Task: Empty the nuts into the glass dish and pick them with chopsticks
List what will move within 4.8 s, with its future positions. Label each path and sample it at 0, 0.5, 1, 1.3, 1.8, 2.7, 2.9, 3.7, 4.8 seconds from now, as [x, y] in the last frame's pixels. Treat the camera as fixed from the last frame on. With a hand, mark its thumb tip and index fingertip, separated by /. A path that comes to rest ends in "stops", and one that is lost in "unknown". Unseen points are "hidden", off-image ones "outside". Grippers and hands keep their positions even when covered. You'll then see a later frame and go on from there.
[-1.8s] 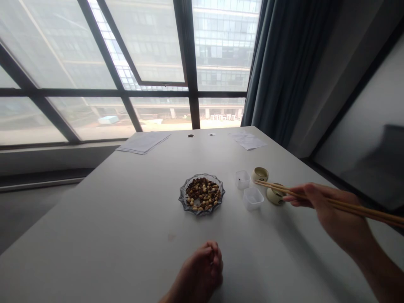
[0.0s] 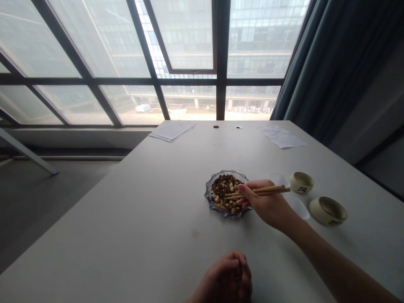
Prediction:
wooden chopsticks: [257, 192] [253, 195] [275, 193] [391, 209] outside [268, 212] [266, 214] [269, 216] [261, 213]
small brown nut: hidden hidden [229, 190] [301, 181] hidden hidden hidden hidden hidden
right hand: [236, 187]/[238, 197] [233, 191]/[235, 202] [251, 182]/[250, 196] [375, 191]/[370, 195] outside [243, 206]/[245, 219] [242, 207]/[246, 223] [244, 208]/[250, 225] [239, 206]/[242, 223]

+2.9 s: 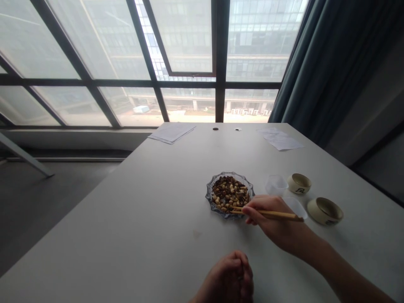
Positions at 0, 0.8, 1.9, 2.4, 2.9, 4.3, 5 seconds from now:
wooden chopsticks: [266, 214] [269, 216] [261, 214] [312, 209] outside [271, 211] [266, 215]
small brown nut: hidden hidden hidden [242, 190] [335, 206] hidden hidden
right hand: [243, 208]/[247, 223] [245, 208]/[251, 225] [240, 207]/[243, 223] [279, 194]/[273, 201] outside [250, 206]/[253, 223] [244, 211]/[251, 225]

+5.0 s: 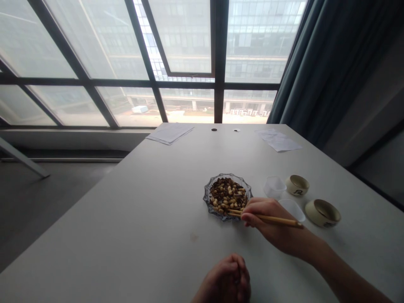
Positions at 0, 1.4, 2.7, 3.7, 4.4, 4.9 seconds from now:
wooden chopsticks: [263, 218] outside [252, 192] [255, 191] [249, 195] [332, 192]
right hand: [242, 214]/[248, 229] outside/[403, 221] [233, 192]/[240, 201] [235, 188]/[237, 200] [230, 193]/[235, 207] [309, 177]/[303, 179]

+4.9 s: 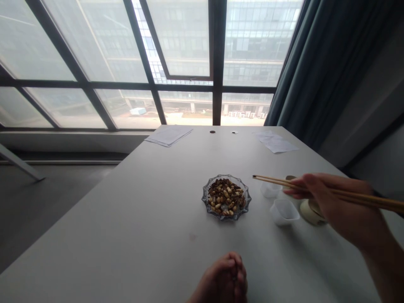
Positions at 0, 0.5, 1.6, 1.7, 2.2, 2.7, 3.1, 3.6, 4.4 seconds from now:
wooden chopsticks: [322, 191] [399, 250] outside outside [290, 212] [255, 198] [258, 202] [255, 203] outside
small brown nut: [254, 177] [322, 203] hidden hidden hidden hidden hidden hidden hidden
right hand: [300, 177]/[296, 179] [401, 236]/[382, 236] [394, 245]/[377, 241] [390, 243]/[372, 239] [262, 195]/[258, 207] [237, 192]/[240, 206] [239, 201]/[242, 213] [236, 199]/[241, 214] outside/[393, 232]

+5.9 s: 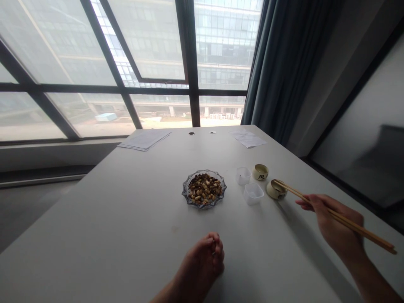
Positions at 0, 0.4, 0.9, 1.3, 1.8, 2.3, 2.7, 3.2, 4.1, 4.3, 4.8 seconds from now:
wooden chopsticks: [328, 212] [318, 214] [243, 193] [228, 184] [228, 189] [229, 189] [230, 187] [295, 177] [337, 206] [337, 209] [328, 206]
right hand: [310, 195]/[305, 196] [302, 202]/[300, 200] [228, 191]/[229, 200] [213, 184]/[216, 193] [213, 189]/[217, 198] [213, 190]/[219, 200] [215, 185]/[218, 197] [285, 167]/[282, 171] [321, 195]/[320, 196] [319, 195]/[318, 195] [315, 195]/[314, 196]

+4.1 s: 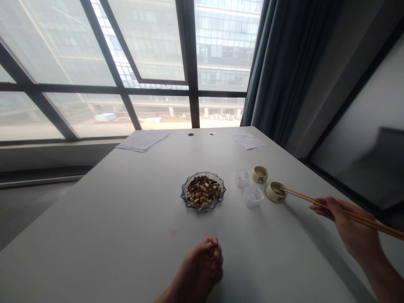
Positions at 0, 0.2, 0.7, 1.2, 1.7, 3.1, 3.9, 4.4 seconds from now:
wooden chopsticks: [338, 210] [338, 213] [329, 210] [330, 213] [314, 211] [233, 188] [302, 178] [337, 205]
right hand: [321, 198]/[320, 200] [320, 198]/[318, 199] [316, 199]/[314, 199] [323, 199]/[313, 201] [315, 201]/[302, 201] [219, 187]/[223, 198] [305, 165]/[296, 173] [327, 191]/[321, 197]

